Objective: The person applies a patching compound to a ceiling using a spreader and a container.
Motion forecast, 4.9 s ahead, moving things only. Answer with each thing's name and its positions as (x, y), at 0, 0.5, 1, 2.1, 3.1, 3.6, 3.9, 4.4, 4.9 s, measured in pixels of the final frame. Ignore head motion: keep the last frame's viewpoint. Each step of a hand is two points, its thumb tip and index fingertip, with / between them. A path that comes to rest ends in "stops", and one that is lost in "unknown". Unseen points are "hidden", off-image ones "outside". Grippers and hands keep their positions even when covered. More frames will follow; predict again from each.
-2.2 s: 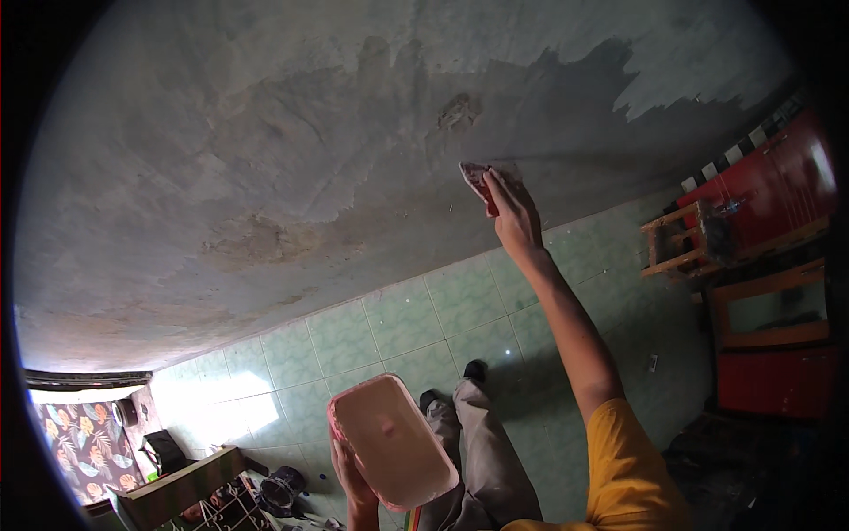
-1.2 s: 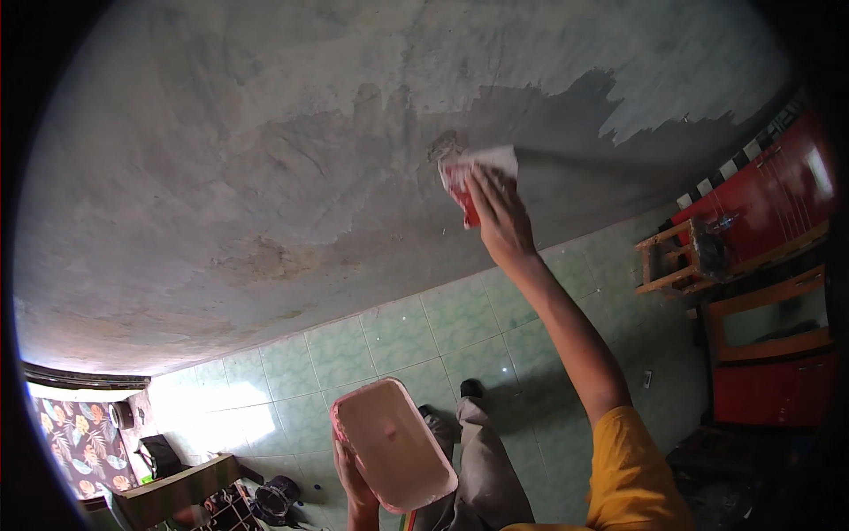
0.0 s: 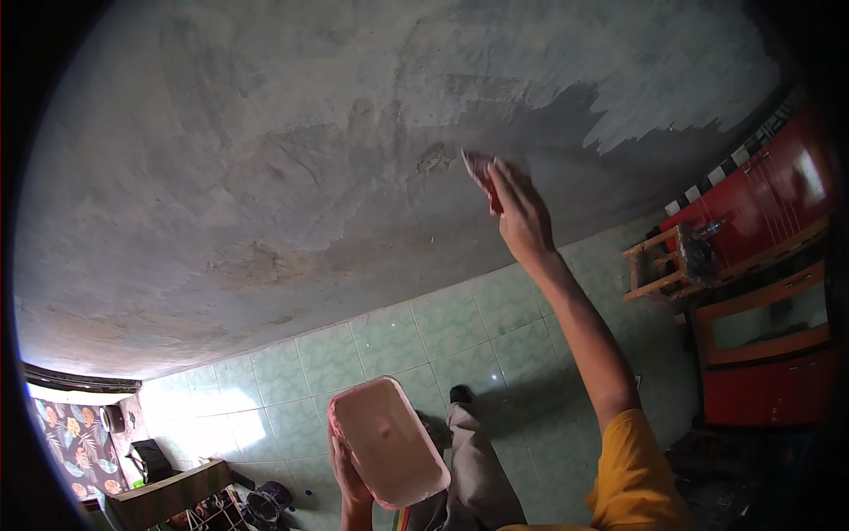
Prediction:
pink rectangular plastic container: (389, 442) (385, 447) (390, 445) (389, 450) (382, 446) (471, 415) (504, 408) (500, 388) (476, 382)
red plastic spreader: (484, 175) (467, 196) (463, 212) (459, 181) (466, 264) (576, 386) (542, 360) (551, 356) (565, 304)
left hand: (330, 435)/(344, 410) (328, 442)/(340, 419) (332, 440)/(345, 416) (328, 447)/(340, 424) (317, 436)/(327, 403) (394, 429)/(373, 364) (455, 425)/(396, 364) (439, 403)/(408, 343) (403, 382)/(366, 320)
right hand: (500, 197)/(494, 163) (487, 210)/(479, 184) (484, 218)/(472, 191) (468, 202)/(456, 175) (479, 254)/(472, 259) (584, 364)/(600, 320) (547, 366)/(552, 326) (560, 329)/(572, 290) (585, 270)/(581, 254)

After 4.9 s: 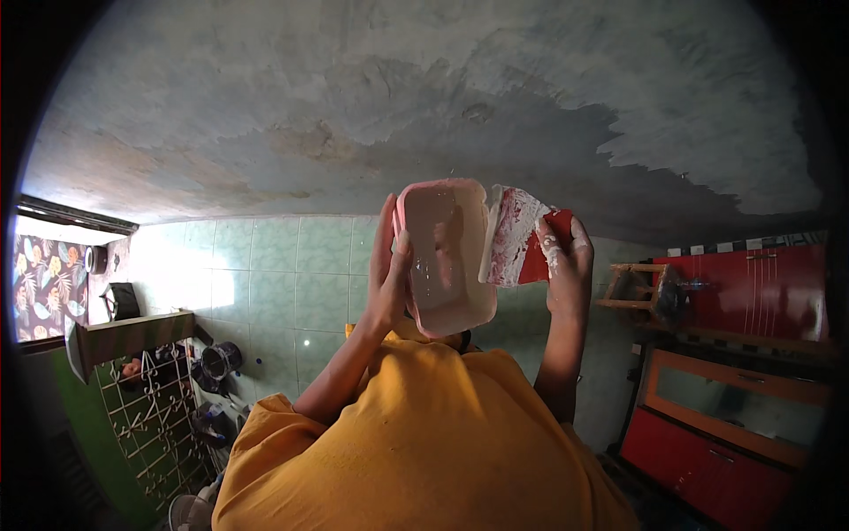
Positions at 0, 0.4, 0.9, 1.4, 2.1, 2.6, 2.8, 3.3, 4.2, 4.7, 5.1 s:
pink rectangular plastic container: (446, 256) (435, 254) (459, 251) (430, 286) (397, 314) (396, 319) (396, 318) (411, 312) (423, 308) (416, 313) (429, 307)
red plastic spreader: (523, 239) (518, 234) (545, 204) (570, 113) (529, 116) (515, 106) (489, 150) (540, 133) (603, 114) (558, 141) (566, 155)
left hand: (404, 231)/(392, 194) (395, 220)/(393, 186) (421, 213)/(427, 189) (393, 260)/(401, 243) (364, 294)/(372, 277) (361, 299)/(364, 280) (361, 299)/(366, 280) (379, 289)/(384, 272) (390, 286)/(397, 271) (380, 292)/(384, 276) (394, 288)/(401, 274)
right hand: (544, 223)/(546, 213) (540, 222)/(540, 208) (565, 205)/(562, 198) (562, 135)/(580, 113) (523, 133)/(531, 111) (512, 124)/(519, 99) (502, 166)/(499, 142) (542, 152)/(540, 128) (600, 141)/(609, 113) (565, 163)/(573, 139) (569, 171)/(572, 148)

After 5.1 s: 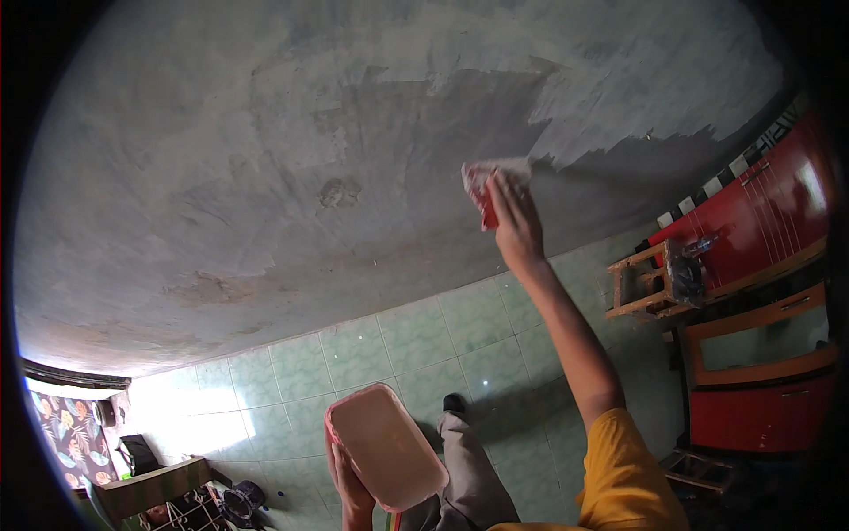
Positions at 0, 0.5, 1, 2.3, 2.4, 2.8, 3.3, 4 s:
pink rectangular plastic container: (386, 446) (413, 435) (411, 445) (397, 469) (391, 470) (378, 470) (380, 446) (547, 409)
red plastic spreader: (490, 185) (507, 154) (551, 83) (448, 193) (441, 217) (408, 169) (465, 306) (613, 347)
left hand: (332, 441)/(342, 416) (357, 433)/(363, 409) (359, 442)/(366, 418) (343, 471)/(350, 443) (336, 473)/(344, 446) (325, 472)/(331, 446) (309, 442)/(311, 397) (491, 395)/(472, 319)
right hand: (504, 203)/(491, 173) (508, 175)/(514, 137) (561, 119)/(563, 74) (467, 213)/(451, 181) (466, 224)/(449, 194) (419, 193)/(405, 155) (494, 285)/(479, 283) (641, 328)/(627, 318)

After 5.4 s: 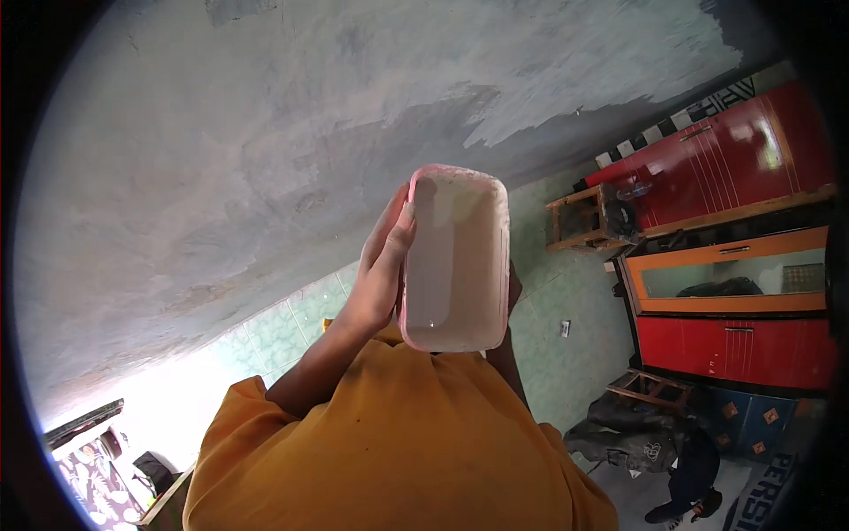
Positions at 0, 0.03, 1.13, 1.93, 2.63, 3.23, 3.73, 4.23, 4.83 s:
pink rectangular plastic container: (455, 259) (456, 258) (522, 330) (478, 320) (435, 329) (356, 364) (387, 368) (398, 386) (396, 395)
red plastic spreader: hidden hidden (589, 287) (517, 353) (499, 299) (474, 143) (463, 128) (496, 126) (463, 136)
left hand: (407, 209)/(420, 186) (405, 210)/(417, 185) (557, 285)/(522, 246) (488, 275)/(476, 277) (398, 305)/(405, 278) (315, 346)/(325, 331) (348, 357)/(357, 342) (356, 379)/(363, 364) (353, 390)/(360, 373)
right hand: (481, 258)/(488, 238) (479, 258)/(487, 238) (595, 272)/(597, 246) (520, 343)/(506, 322) (515, 295)/(502, 280) (466, 162)/(477, 140) (464, 151)/(469, 123) (482, 149)/(492, 123) (467, 151)/(468, 127)

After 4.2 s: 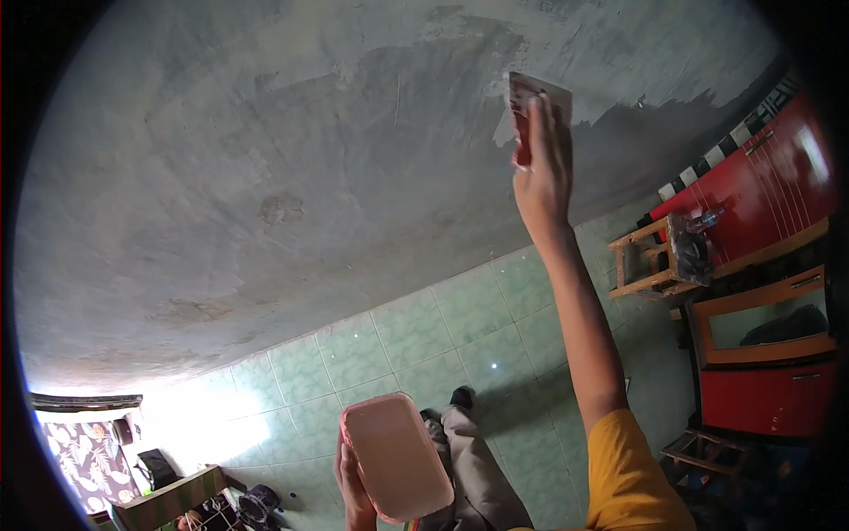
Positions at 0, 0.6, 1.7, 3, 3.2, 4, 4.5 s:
pink rectangular plastic container: (395, 457) (391, 467) (384, 477) (389, 478) (384, 480) (386, 484) (376, 487)
red plastic spreader: (532, 109) (486, 121) (449, 175) (441, 222) (447, 131) (398, 226) (383, 208)
left hand: (339, 440)/(357, 422) (333, 452)/(351, 432) (330, 465)/(346, 447) (333, 463)/(349, 444) (331, 467)/(345, 445) (332, 471)/(346, 451) (322, 475)/(337, 458)
right hand: (519, 145)/(525, 103) (496, 145)/(491, 106) (449, 198)/(448, 163) (458, 242)/(451, 215) (462, 165)/(454, 118) (407, 242)/(397, 214) (395, 226)/(376, 196)

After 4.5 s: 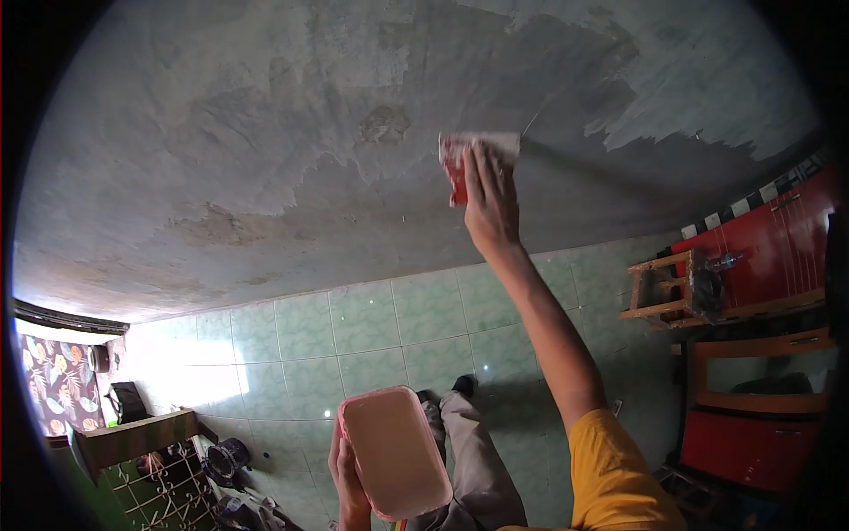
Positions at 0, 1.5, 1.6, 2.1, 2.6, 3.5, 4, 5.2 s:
pink rectangular plastic container: (394, 453) (407, 449) (408, 450) (404, 450) (407, 461) (375, 459) (458, 437) (436, 239)
red plastic spreader: (470, 159) (538, 163) (576, 93) (496, 172) (476, 183) (454, 266) (599, 409) (498, 230)
left hand: (337, 431)/(353, 415) (351, 425)/(364, 400) (353, 428)/(365, 400) (346, 428)/(364, 404) (353, 440)/(363, 413) (312, 441)/(331, 417) (366, 431)/(372, 357) (347, 229)/(346, 184)
right hand: (474, 181)/(469, 145) (549, 189)/(556, 154) (583, 124)/(594, 82) (515, 186)/(505, 155) (485, 201)/(481, 169) (471, 255)/(466, 254) (622, 414)/(620, 385) (505, 270)/(507, 202)

